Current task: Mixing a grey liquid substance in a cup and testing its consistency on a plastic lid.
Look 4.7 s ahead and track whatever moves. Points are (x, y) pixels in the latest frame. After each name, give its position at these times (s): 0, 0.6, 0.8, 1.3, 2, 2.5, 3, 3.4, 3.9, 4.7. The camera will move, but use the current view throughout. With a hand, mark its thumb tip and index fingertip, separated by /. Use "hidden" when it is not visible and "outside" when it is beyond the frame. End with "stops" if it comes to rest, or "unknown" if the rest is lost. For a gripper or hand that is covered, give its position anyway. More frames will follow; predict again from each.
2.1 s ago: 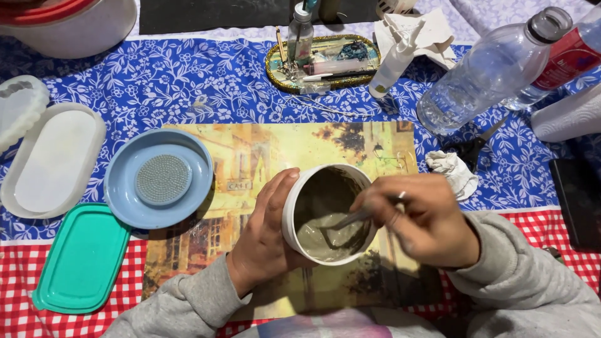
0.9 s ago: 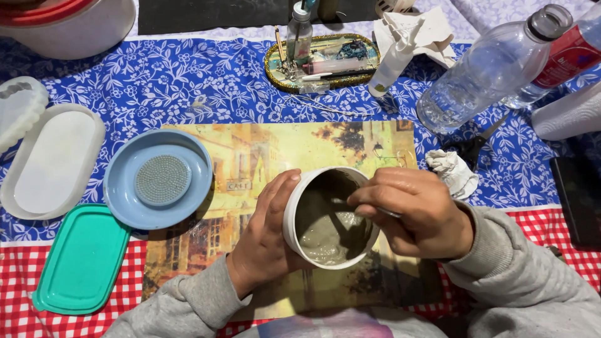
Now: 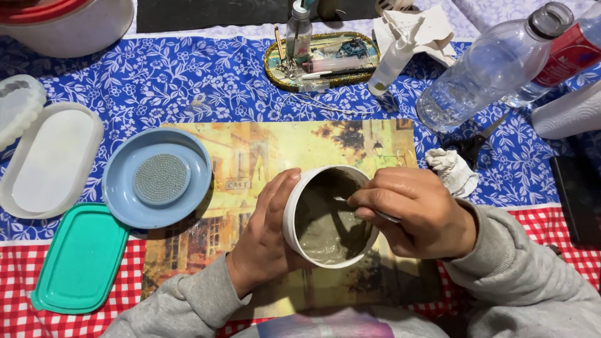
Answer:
metal spoon: (349, 202) (368, 196) (351, 198) (365, 210) (341, 236) (349, 204) (341, 201) (340, 242) (341, 203) (366, 203)
right hand: (361, 208)/(356, 201) (399, 177)/(383, 186) (370, 198)/(365, 191) (386, 201)/(376, 203) (357, 245)/(350, 236) (359, 214)/(356, 206) (352, 206)/(347, 198) (351, 240)/(341, 231) (370, 214)/(355, 200) (389, 217)/(381, 203)

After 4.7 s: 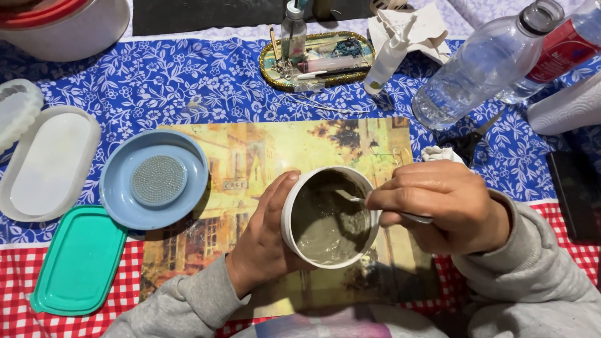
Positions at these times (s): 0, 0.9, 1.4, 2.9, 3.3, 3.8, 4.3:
white plastic cup: (331, 218) (322, 208) (316, 200) (326, 214) (327, 214) (326, 213) (324, 208)
metal spoon: (362, 202) (356, 216) (378, 219) (354, 199) (352, 192) (363, 193) (359, 230)
left hand: (328, 261)/(292, 180) (318, 239)/(283, 176) (317, 237)/(272, 170) (319, 242)/(288, 177) (320, 242)/(288, 177) (320, 245)/(285, 174) (323, 252)/(285, 172)
right hand: (385, 215)/(377, 202) (384, 201)/(370, 200) (424, 199)/(405, 199) (364, 189)/(355, 198) (365, 200)/(358, 192) (383, 182)/(370, 185) (396, 228)/(381, 219)

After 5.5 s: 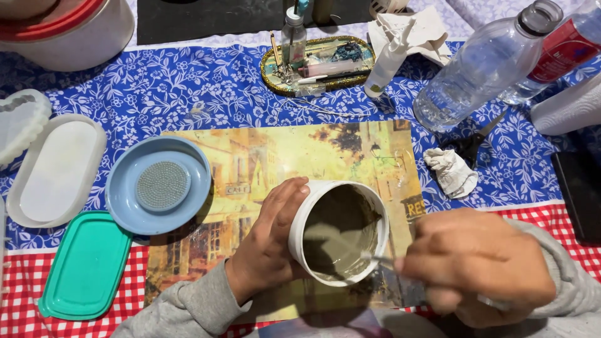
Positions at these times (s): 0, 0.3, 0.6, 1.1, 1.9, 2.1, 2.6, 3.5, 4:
white plastic cup: (339, 233) (337, 229) (334, 224) stops
metal spoon: (377, 259) (367, 228) (385, 217) (404, 209) (350, 219) (344, 225) (344, 227) (334, 207) (367, 192)
left hand: (329, 270)/(306, 190) (328, 269)/(303, 188) (327, 271)/(296, 184) (328, 269)/(297, 185) (323, 257)/(293, 183) stops
right hand: (429, 275)/(413, 253) (406, 276)/(388, 243) (427, 238)/(410, 224) (443, 203)/(435, 198) (362, 210)/(357, 212) (363, 218)/(350, 214) (358, 225)/(352, 224) (354, 219)/(344, 210) (387, 167)/(374, 180)

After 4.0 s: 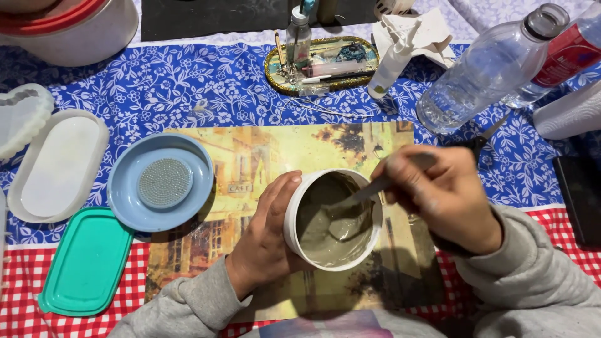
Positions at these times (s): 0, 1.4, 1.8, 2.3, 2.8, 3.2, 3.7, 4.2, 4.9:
metal spoon: (370, 191) (356, 220) (359, 206) (354, 197) (376, 187) (360, 231) (362, 201) (362, 194) (355, 212)
left hand: (327, 258)/(296, 181) (327, 265)/(296, 182) stops
right hand: (390, 166)/(377, 179) (371, 211)/(364, 214) (370, 214)/(374, 212) (365, 205)/(365, 199) (399, 172)/(384, 182) (369, 232)/(374, 229) (371, 209)/(382, 208) (375, 187)/(372, 187) (371, 223)/(368, 215)

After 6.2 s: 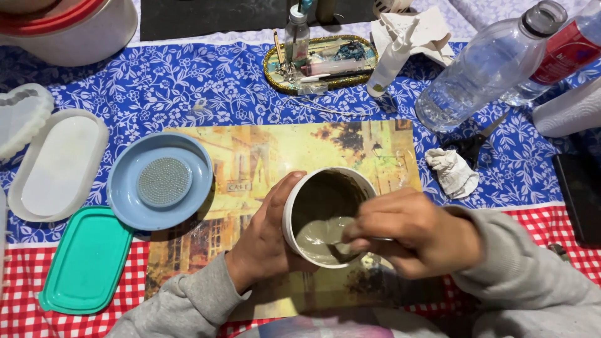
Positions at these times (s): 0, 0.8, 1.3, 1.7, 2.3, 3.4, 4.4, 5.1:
metal spoon: (346, 243) (329, 233) (345, 211) (360, 223) (367, 253) (353, 205) (361, 219) (341, 214)
left hand: (327, 267)/(298, 180) (327, 260)/(301, 182) (326, 263)/(298, 180) (325, 257)/(298, 180) (325, 257)/(300, 179) (327, 260)/(297, 186) (314, 255)/(294, 182) (318, 258)/(297, 181)
right hand: (359, 247)/(360, 238) (349, 249)/(336, 234) (362, 221)/(355, 214) (394, 245)/(383, 227) (397, 287)/(383, 264) (377, 227)/(369, 212) (372, 228)/(385, 221) (347, 216)/(363, 221)

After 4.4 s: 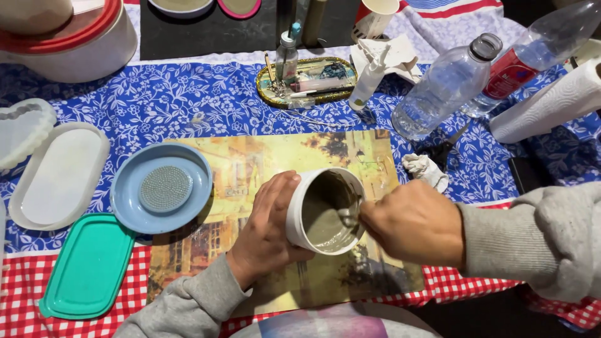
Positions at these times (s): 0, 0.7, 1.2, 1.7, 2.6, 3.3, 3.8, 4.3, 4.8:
white plastic cup: (327, 211) (328, 211) (329, 208) (327, 208) (330, 215) (332, 218) (330, 218) (330, 221) (331, 222)
metal spoon: (356, 215) (340, 210) (338, 220) (346, 207) (364, 221) (360, 205) (354, 233) (354, 232) (360, 237)
left hand: (313, 252)/(297, 180) (317, 254)/(299, 180) (318, 253)/(298, 177) (315, 255)/(298, 177) (321, 256)/(303, 180) (324, 261)/(303, 180) (322, 259)/(303, 181) stops
right hand: (367, 223)/(378, 216) (345, 211)/(359, 216) (352, 228)/(363, 221) (365, 209)/(375, 202) (376, 222)/(405, 218) (370, 205)/(396, 207) (370, 235)/(392, 238) (371, 236)/(390, 239) (376, 237)/(397, 240)

